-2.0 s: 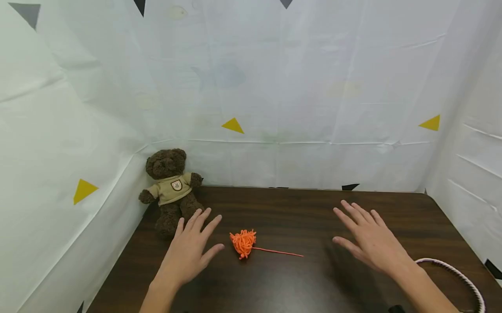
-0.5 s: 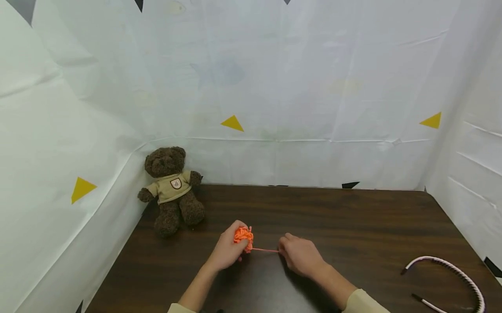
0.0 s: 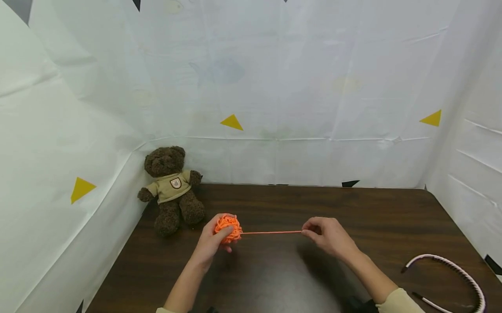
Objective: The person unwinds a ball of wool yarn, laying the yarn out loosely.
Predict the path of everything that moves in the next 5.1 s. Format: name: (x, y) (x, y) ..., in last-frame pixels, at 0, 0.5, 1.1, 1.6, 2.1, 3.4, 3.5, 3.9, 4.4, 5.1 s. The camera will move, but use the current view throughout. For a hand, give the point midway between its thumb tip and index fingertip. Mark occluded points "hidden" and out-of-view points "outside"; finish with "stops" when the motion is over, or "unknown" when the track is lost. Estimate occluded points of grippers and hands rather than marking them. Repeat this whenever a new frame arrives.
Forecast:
orange ball of yarn: (228, 228) (218, 225) (219, 226) (235, 233) (239, 235) (248, 239) (248, 239) (241, 239) (230, 234) (221, 230)
left hand: (237, 218) (228, 214) (227, 215) (244, 223) (248, 227) (259, 233) (258, 233) (252, 234) (238, 226) (228, 222)
right hand: (302, 230) (340, 229) (362, 234) (347, 244) (341, 235) (265, 240) (269, 239) (291, 230) (328, 219) (382, 218)

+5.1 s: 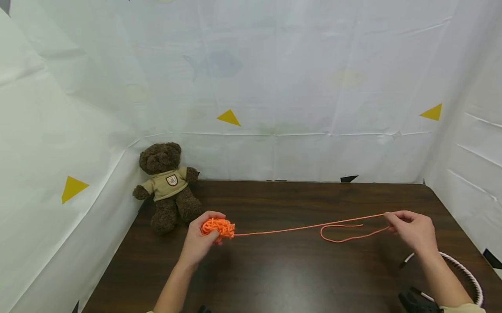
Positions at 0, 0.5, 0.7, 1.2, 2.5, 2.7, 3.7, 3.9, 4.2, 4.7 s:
orange ball of yarn: (218, 229) (221, 228) (224, 229) (227, 231) (231, 232) (228, 232) (209, 230) (207, 230) (203, 228) (219, 233)
left hand: (225, 221) (228, 221) (230, 221) (233, 224) (238, 225) (233, 223) (216, 221) (214, 221) (210, 220) (226, 225)
right hand: (382, 215) (373, 232) (372, 232) (361, 222) (266, 244) (289, 238) (378, 221) (388, 222) (396, 227) (376, 232)

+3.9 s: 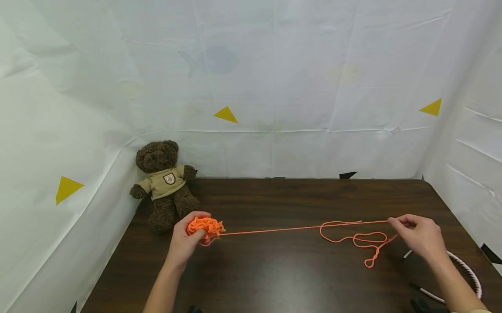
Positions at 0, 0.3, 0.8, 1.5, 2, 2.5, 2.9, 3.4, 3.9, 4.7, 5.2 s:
orange ball of yarn: (206, 229) (201, 227) (218, 232) (220, 233) (224, 232) (226, 233) (220, 230) (209, 229) (201, 229) (198, 229) (203, 230)
left hand: (212, 220) (208, 219) (225, 224) (227, 225) (230, 225) (232, 224) (226, 223) (216, 221) (209, 220) (206, 220) (211, 223)
right hand: (387, 219) (395, 223) (375, 228) (353, 220) (263, 247) (250, 256) (274, 244) (326, 224) (372, 215) (393, 219) (377, 223)

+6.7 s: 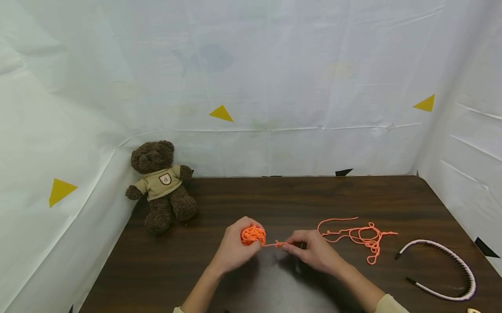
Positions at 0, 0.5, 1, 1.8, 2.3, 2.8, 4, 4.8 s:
orange ball of yarn: (253, 235) (250, 239) (224, 237) (197, 235) (186, 230) (214, 230) (221, 228) (186, 226)
left hand: (263, 232) (256, 239) (237, 233) (217, 228) (205, 219) (232, 220) (239, 220) (205, 214)
right hand: (283, 245) (302, 227) (340, 211) (377, 208) (378, 218) (369, 212) (264, 244) (351, 211)

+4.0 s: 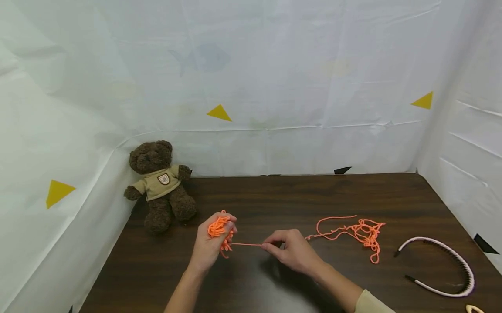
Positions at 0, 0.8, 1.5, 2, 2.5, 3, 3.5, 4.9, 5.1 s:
orange ball of yarn: (220, 228) (185, 226) (155, 230) (155, 231) (180, 230) (190, 228) (202, 228) (192, 226) (188, 227)
left hand: (238, 219) (203, 214) (175, 216) (175, 216) (199, 218) (209, 218) (220, 217) (210, 217) (206, 217)
right hand: (263, 243) (350, 209) (398, 205) (395, 213) (374, 219) (348, 209) (263, 233) (329, 208) (352, 205)

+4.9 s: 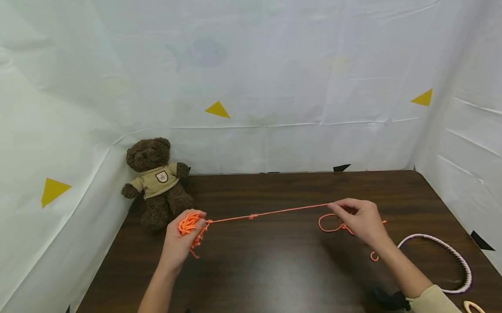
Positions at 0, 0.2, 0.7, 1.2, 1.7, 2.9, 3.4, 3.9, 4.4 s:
orange ball of yarn: (191, 224) (186, 226) (179, 226) (168, 225) (184, 228) (230, 219) (271, 237) (265, 244) (232, 235)
left hand: (210, 215) (205, 215) (197, 214) (188, 214) (203, 214) (249, 214) (284, 225) (279, 243) (246, 223)
right hand: (328, 206) (351, 203) (388, 203) (399, 207) (382, 212) (283, 240) (290, 235) (303, 224) (329, 208)

